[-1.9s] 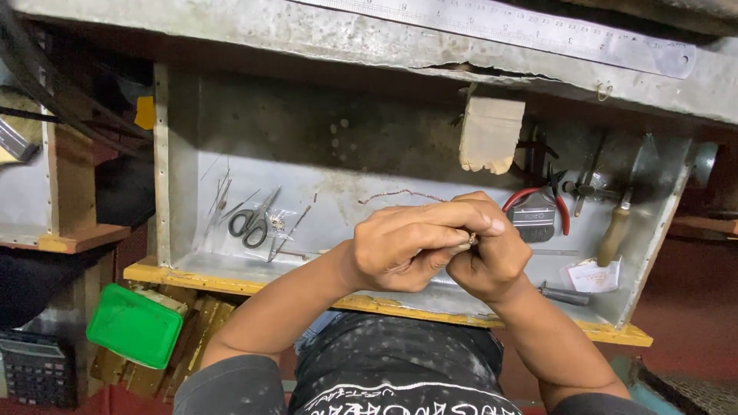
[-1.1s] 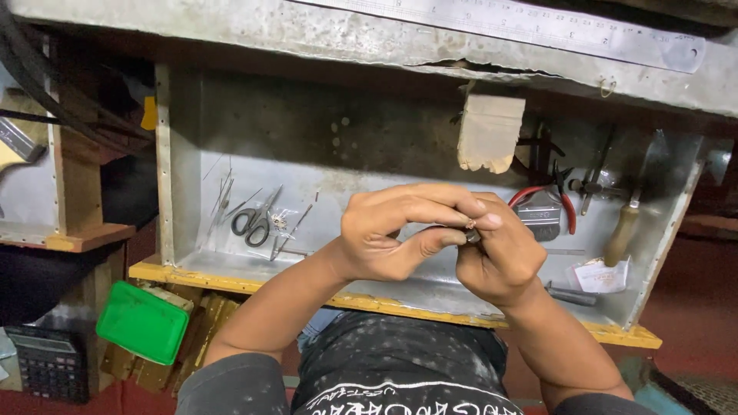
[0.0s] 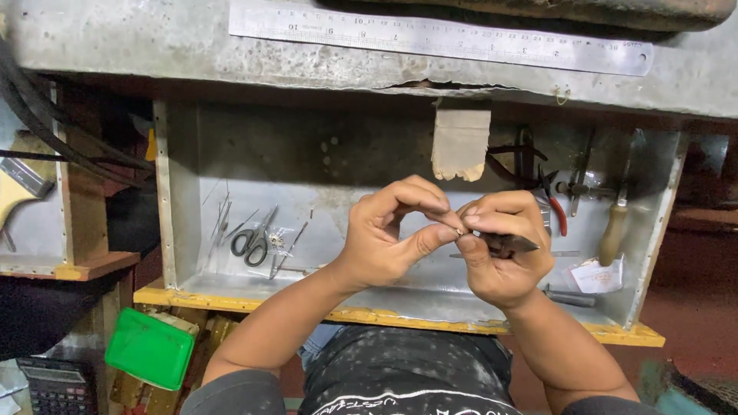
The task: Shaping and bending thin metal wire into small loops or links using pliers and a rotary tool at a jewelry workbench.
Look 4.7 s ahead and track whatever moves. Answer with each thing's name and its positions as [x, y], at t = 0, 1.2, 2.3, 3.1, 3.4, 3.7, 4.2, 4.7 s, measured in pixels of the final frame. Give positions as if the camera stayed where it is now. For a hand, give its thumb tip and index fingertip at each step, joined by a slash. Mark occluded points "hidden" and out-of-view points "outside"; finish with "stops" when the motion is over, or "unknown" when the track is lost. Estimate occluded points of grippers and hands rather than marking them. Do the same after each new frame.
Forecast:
thin copper chain: [460, 231] [457, 233] [467, 231] [437, 221] [432, 233] [416, 244] [429, 241] [430, 239]
pliers with one red and one black handle: [505, 242] [507, 246] [513, 249] [521, 246] [520, 255] stops
red-handled cutting pliers: [518, 157] [518, 157] [518, 157] [518, 157] [524, 158] [492, 187] [436, 244] [432, 242]
left hand: [459, 231]/[449, 208] [456, 232]/[451, 219] [464, 227]/[471, 222] [431, 219]/[437, 225] [428, 230]/[434, 233] [411, 242]/[420, 245] [412, 247]/[421, 242] [418, 242]/[428, 235]
right hand: [466, 229]/[471, 220] [470, 224]/[467, 230] [474, 222]/[475, 230] [519, 235]/[521, 227] [535, 176]/[537, 182] [504, 178]/[494, 177] [435, 225]/[429, 221] [430, 224]/[423, 225]

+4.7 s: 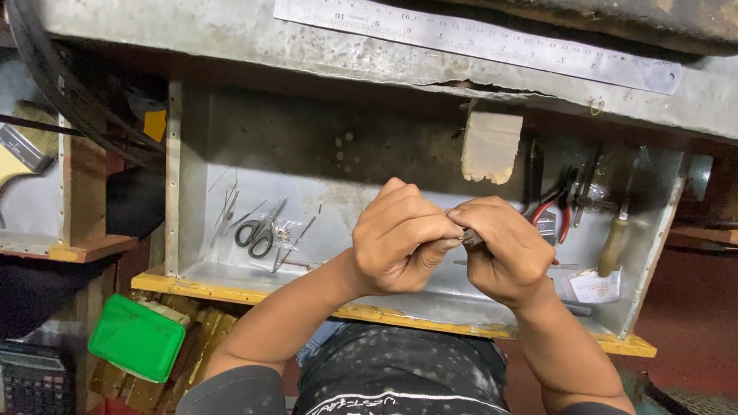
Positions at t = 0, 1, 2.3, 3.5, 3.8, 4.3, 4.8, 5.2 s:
thin copper chain: [461, 237] [456, 231] [466, 253] [504, 272] [531, 275] [493, 282] [453, 267] [439, 271]
red-handled cutting pliers: [473, 239] [478, 225] [491, 258] [653, 331] [737, 368] outside [604, 414] outside
red-handled needle-nose pliers: [557, 204] [557, 204] [557, 204] [568, 197] [567, 196] [468, 288] [457, 304] [457, 316]
left hand: [456, 238]/[463, 232] [446, 232]/[452, 227] [464, 248]/[473, 249] [555, 211]/[544, 200] [562, 209]/[543, 205] [472, 310]/[431, 319] [423, 296]/[459, 285] [427, 301]/[459, 295]
right hand: [458, 223]/[450, 224] [472, 213]/[458, 214] [463, 251]/[457, 260] [541, 310]/[529, 299] [568, 316]/[556, 302] [529, 310]/[521, 298] [511, 310]/[500, 290] [506, 314]/[491, 299]

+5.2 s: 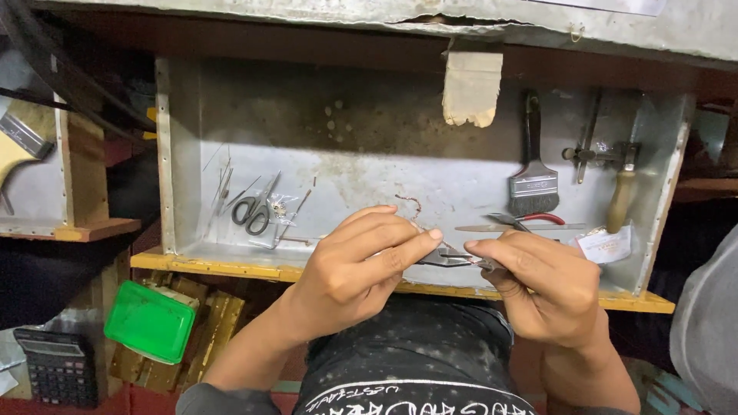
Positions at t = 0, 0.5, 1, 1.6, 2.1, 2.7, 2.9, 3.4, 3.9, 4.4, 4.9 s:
thin copper chain: [420, 219] [417, 219] [419, 218] [427, 199] [430, 185] [442, 205] [441, 209] [439, 212] [435, 210] [479, 173] [482, 138]
pliers with one red and one black handle: [522, 221] [522, 221] [522, 221] [522, 221] [520, 228] [574, 251] [582, 273] [585, 279] [581, 279] [572, 181] [513, 149]
red-handled cutting pliers: [492, 266] [487, 269] [488, 263] [581, 207] [595, 204] stops
red-handled needle-nose pliers: [436, 258] [433, 264] [433, 261] [445, 222] [450, 202] [433, 240] [431, 249] [432, 251] [429, 246] [426, 176] [433, 139]
left hand: [406, 247]/[436, 236] [400, 253]/[435, 245] [421, 269]/[445, 242] [423, 225]/[451, 203] [436, 213]/[456, 186] [453, 240]/[485, 233] [450, 250]/[481, 242] [444, 250]/[476, 243] [434, 245]/[474, 237] [443, 186]/[470, 158] [432, 142]/[473, 129]
right hand: [490, 260]/[475, 247] [489, 265]/[471, 251] [489, 260]/[471, 246] [574, 213]/[582, 191] [530, 230]/[528, 220] [501, 246]/[498, 244] [506, 260]/[497, 254] [504, 261]/[501, 259] [502, 256]/[498, 257] [513, 182]/[553, 159] [511, 136]/[502, 131]

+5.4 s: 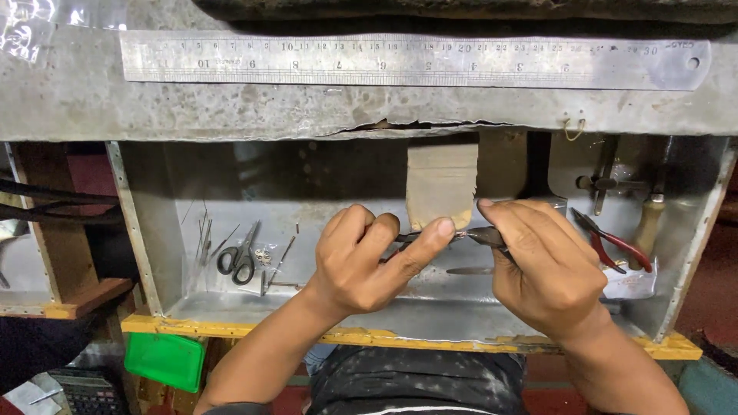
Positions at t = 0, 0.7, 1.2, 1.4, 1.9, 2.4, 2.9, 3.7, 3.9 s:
thin copper chain: [460, 234] [463, 234] [462, 234] [460, 234] [463, 232] [466, 231] [466, 232] [410, 265] [437, 301]
pliers with one red and one black handle: [491, 239] [492, 241] [493, 235] [497, 233] [499, 247] [504, 260] [515, 253] [487, 340] [481, 353]
red-handled needle-nose pliers: [406, 237] [406, 242] [400, 242] [399, 242] [400, 240] [403, 239] [403, 242] [247, 203] [247, 203]
left hand: [426, 224]/[446, 229] [431, 227]/[446, 230] [432, 227]/[447, 226] [434, 229]/[448, 227] [430, 225]/[448, 228] [431, 226]/[452, 227] [396, 226]/[452, 227] [405, 288]/[397, 254] [440, 311]/[440, 304]
right hand: [515, 220]/[486, 210] [535, 227]/[495, 210] [531, 211]/[500, 201] [546, 197]/[504, 194] [532, 227]/[496, 228] [514, 246]/[490, 242] [579, 259]/[512, 226] [469, 318]/[451, 295] [466, 322]/[442, 309]

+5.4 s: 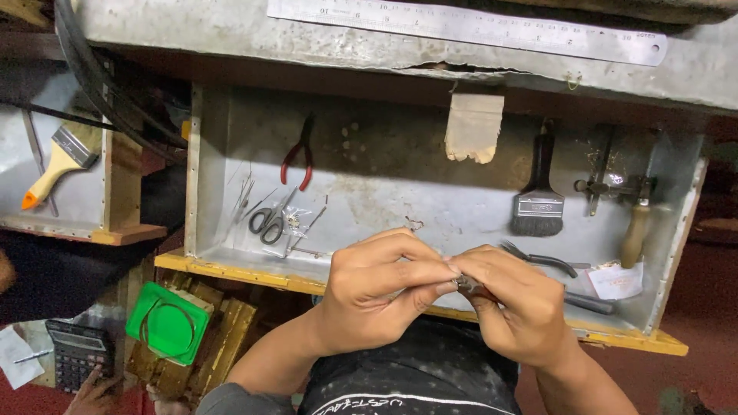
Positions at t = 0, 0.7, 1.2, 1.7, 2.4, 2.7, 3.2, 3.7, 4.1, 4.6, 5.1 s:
thin copper chain: [414, 225] [414, 223] [415, 222] [413, 220] [409, 221] [406, 221] [415, 238] [412, 237] [406, 235] [393, 265] [394, 275]
red-handled cutting pliers: [469, 285] [474, 287] [487, 292] [483, 298] [484, 293] [476, 289] [684, 63] outside [540, 226] [577, 207] [575, 216]
left hand: [451, 284]/[455, 274] [452, 281]/[452, 276] [448, 273]/[452, 269] [457, 289]/[465, 294] [457, 301]/[462, 286] [450, 293]/[454, 280] [407, 212]/[412, 215] [401, 206]/[404, 205] [407, 238]/[409, 230] [391, 267]/[404, 262] [390, 276]/[409, 273]
right hand: [469, 282]/[452, 266] [472, 283]/[456, 269] [479, 291]/[462, 280] [494, 279]/[468, 291] [478, 276]/[463, 280] [476, 274]/[456, 276] [730, 82]/[712, 79] outside [516, 229]/[514, 218] [567, 219]/[578, 198] [564, 211]/[567, 202]

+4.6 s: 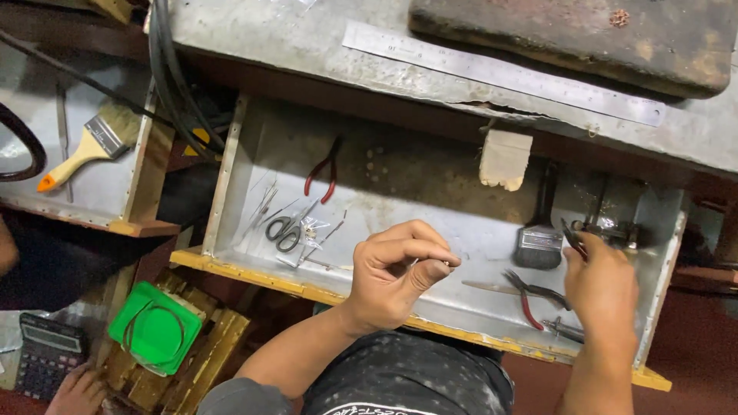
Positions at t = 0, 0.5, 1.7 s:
thin copper chain: [447, 264] [451, 272] [680, 177]
red-handled cutting pliers: [578, 242] [578, 250] [672, 284]
left hand: [447, 265]/[457, 263] [449, 272]/[462, 272] [456, 144]/[462, 136]
right hand: [571, 251]/[580, 233] [570, 243]/[573, 236] outside

